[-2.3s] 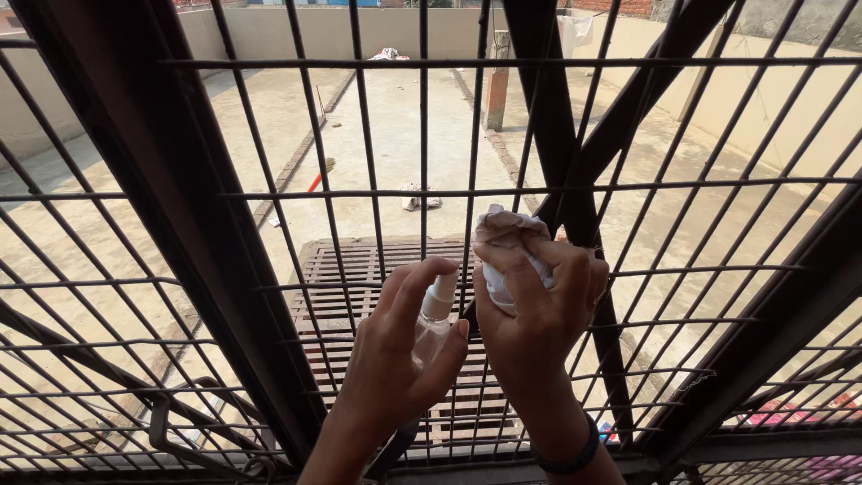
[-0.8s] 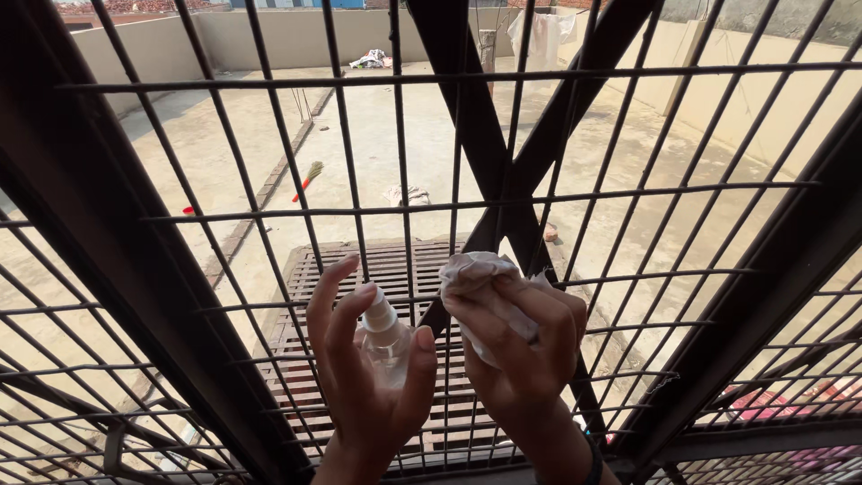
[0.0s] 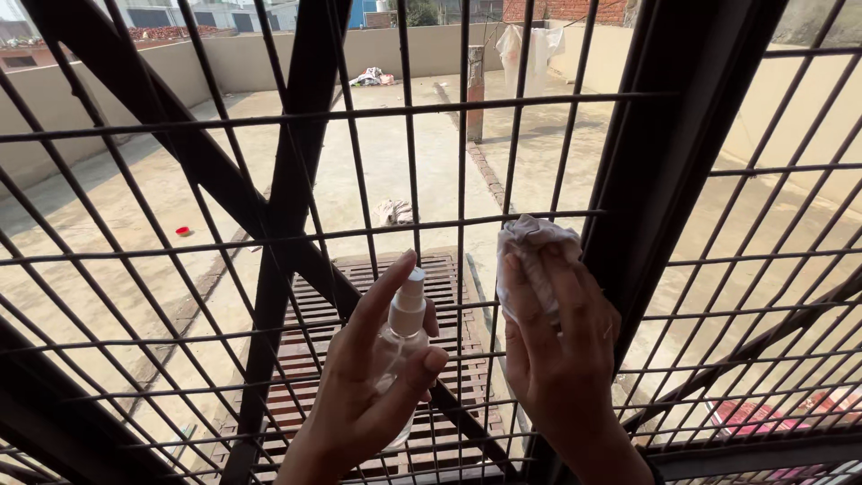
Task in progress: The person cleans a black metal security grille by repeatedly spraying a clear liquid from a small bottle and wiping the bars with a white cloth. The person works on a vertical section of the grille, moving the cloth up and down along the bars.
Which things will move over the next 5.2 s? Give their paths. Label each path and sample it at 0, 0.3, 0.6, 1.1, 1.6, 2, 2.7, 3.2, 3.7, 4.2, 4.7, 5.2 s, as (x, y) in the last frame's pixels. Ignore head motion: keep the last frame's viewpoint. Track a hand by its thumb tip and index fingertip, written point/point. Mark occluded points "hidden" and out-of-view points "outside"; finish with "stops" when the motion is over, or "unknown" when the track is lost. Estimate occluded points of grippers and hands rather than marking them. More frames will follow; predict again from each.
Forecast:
small clear spray bottle: (400, 353) (392, 322) (406, 319) (415, 335) (362, 335) (378, 306) (425, 214) (424, 233) (432, 229) (427, 256) (349, 361) (377, 323)
crumpled white cloth: (536, 263) (536, 270) (593, 271) (476, 200) (480, 261) (556, 272) (583, 219) (516, 120) (636, 191) (524, 133) (514, 233) (485, 247)
left hand: (440, 343)/(416, 249) (422, 311)/(391, 217) (479, 358)/(422, 236) (474, 355)/(386, 255) (379, 340)/(346, 228) (415, 310)/(406, 195) (477, 185)/(449, 91) (455, 241)/(412, 104) (470, 209)/(453, 117) (510, 259)/(447, 122) (397, 351)/(345, 255) (416, 317)/(382, 231)
right hand: (504, 306)/(507, 259) (502, 314)/(530, 256) (541, 305)/(580, 259) (487, 264)/(478, 208) (485, 297)/(436, 268) (583, 311)/(542, 278) (600, 256)/(590, 223) (560, 171)/(516, 145) (663, 234)/(639, 195) (534, 175)/(501, 140) (544, 267)/(497, 232) (518, 288)/(482, 259)

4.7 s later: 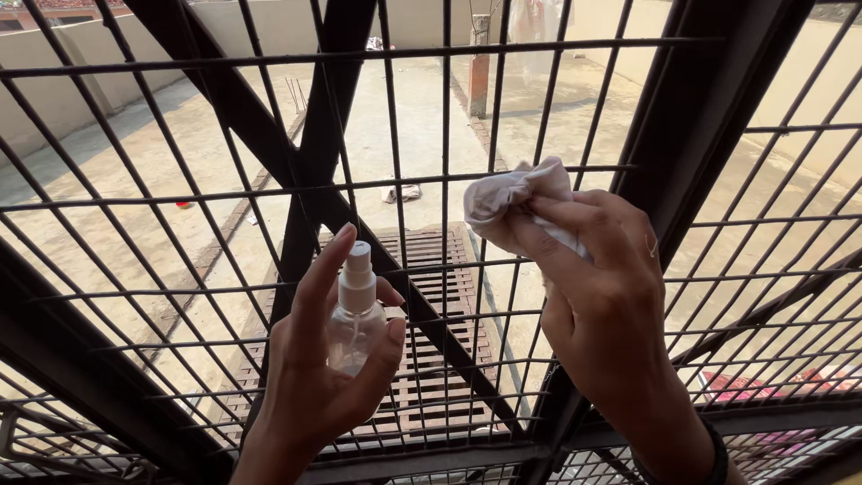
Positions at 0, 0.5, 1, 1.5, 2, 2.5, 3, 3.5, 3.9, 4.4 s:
small clear spray bottle: (356, 330) (383, 294) (393, 310) (457, 319) (556, 250) (512, 301) (471, 313) (570, 243) (594, 210) (549, 282)
crumpled white cloth: (520, 206) (491, 222) (497, 244) (605, 277) (730, 285) (637, 238) (629, 259) (733, 211) (718, 100) (692, 135)
left hand: (402, 322)/(351, 226) (421, 289)/(388, 202) (435, 299)/(404, 210) (495, 313)/(460, 211) (618, 239)/(589, 169) (545, 300)/(542, 203) (507, 311)/(475, 221) (622, 246)/(618, 142) (658, 196)/(630, 89) (580, 291)/(566, 172)
right hand: (549, 241)/(504, 205) (522, 263)/(487, 234) (518, 285)/(484, 241) (604, 305)/(587, 266) (740, 333)/(735, 285) (608, 253)/(621, 233) (615, 285)/(622, 262) (756, 275)/(718, 226) (725, 151)/(713, 114) (658, 170)/(675, 154)

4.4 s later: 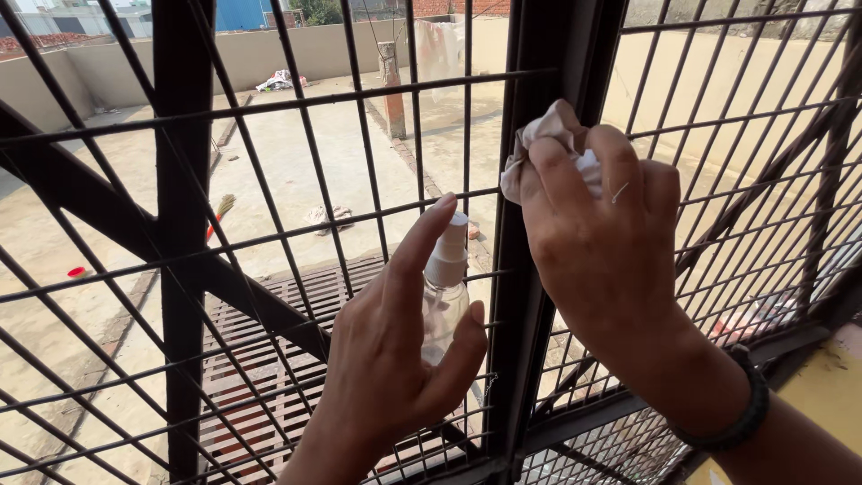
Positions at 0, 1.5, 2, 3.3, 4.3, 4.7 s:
small clear spray bottle: (443, 307) (426, 327) (427, 335) (433, 342) (427, 341) (425, 344)
crumpled white cloth: (550, 151) (543, 268) (560, 267) (552, 287) (531, 389) (538, 393)
left hand: (475, 309)/(440, 202) (455, 327)/(421, 240) (457, 336)/(428, 251) (460, 347)/(445, 259) (455, 347)/(441, 255) (453, 345)/(437, 254)
right hand: (529, 184)/(539, 169) (525, 294)/(527, 263) (558, 303)/(550, 271) (541, 307)/(540, 288) (521, 413)/(513, 388) (529, 418)/(523, 393)

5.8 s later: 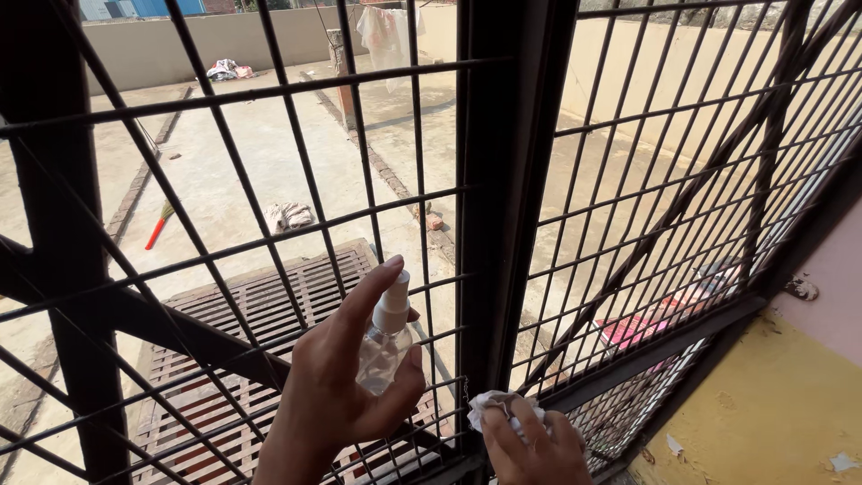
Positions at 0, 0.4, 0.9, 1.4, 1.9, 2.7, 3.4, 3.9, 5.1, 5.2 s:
small clear spray bottle: (381, 353) (381, 355) (385, 349) (389, 346) (388, 347) (393, 345) (394, 348) (394, 343) stops
crumpled white cloth: (505, 412) (501, 368) (511, 349) (517, 333) (521, 342) (509, 364) (519, 365) (526, 310) (530, 209) (527, 233)
right hand: (481, 432)/(490, 423) (490, 392)/(488, 374) (498, 374)/(492, 356) (500, 351)/(489, 323) (512, 375)/(496, 345) (496, 388)/(488, 362) (499, 391)/(499, 377) (514, 338)/(498, 315) (519, 250)/(499, 227) (525, 263)/(502, 245)

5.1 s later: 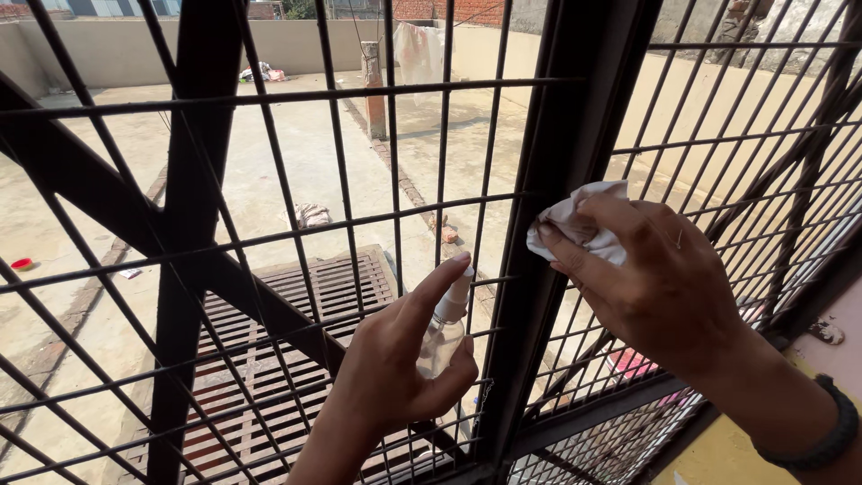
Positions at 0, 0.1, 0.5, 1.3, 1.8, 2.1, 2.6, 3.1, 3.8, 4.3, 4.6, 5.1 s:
small clear spray bottle: (440, 337) (440, 338) (440, 337) (422, 334) (369, 334) (363, 317) (382, 310) (478, 232) (464, 255) (474, 267) (473, 209) (502, 186)
crumpled white cloth: (579, 225) (573, 248) (563, 260) (551, 293) (567, 217) (558, 209) (555, 214) (572, 166) (565, 189) (582, 115) (583, 203) (577, 47)
left hand: (467, 346)/(459, 255) (469, 347)/(459, 254) (467, 346)/(458, 253) (459, 336)/(416, 230) (391, 310)/(358, 218) (380, 285)/(352, 182) (412, 303)/(386, 168) (543, 231)/(514, 129) (511, 251)/(507, 123) (522, 269)/(507, 140) (549, 212)/(510, 80) (527, 119)/(510, 18)
right hand: (565, 263)/(548, 240) (568, 276)/(547, 257) (552, 284)/(537, 269) (551, 327)/(526, 307) (566, 269)/(555, 239) (556, 243)/(536, 220) (555, 251)/(535, 231) (569, 212)/(562, 194) (558, 219)/(561, 202) (560, 143)/(559, 125) (570, 222)/(563, 205) (605, 39)/(606, 16)

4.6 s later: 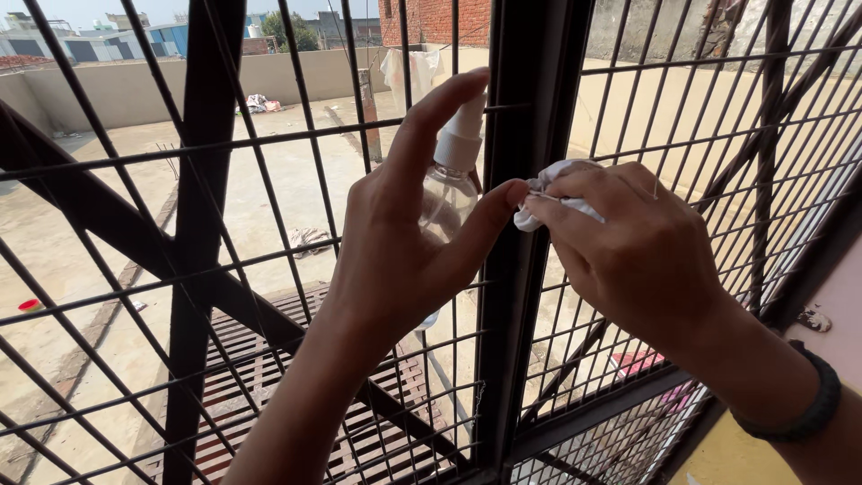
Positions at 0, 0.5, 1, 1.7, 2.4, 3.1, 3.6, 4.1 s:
small clear spray bottle: (446, 202) (468, 178) (459, 224) (454, 263) (448, 318) (430, 318) (442, 458) (475, 469)
crumpled white cloth: (556, 193) (534, 45) (540, 79) (547, 119) (539, 208) (529, 250) (555, 363) (492, 430)
left hand: (517, 201)/(471, 79) (484, 114)/(464, 23) (486, 168)/(473, 63) (485, 262)/(499, 159) (476, 316)/(488, 226) (466, 318)/(468, 235) (440, 424)/(459, 400) (482, 461)/(491, 420)
right hand: (546, 212)/(537, 195) (558, 36)/(557, 15) unknown

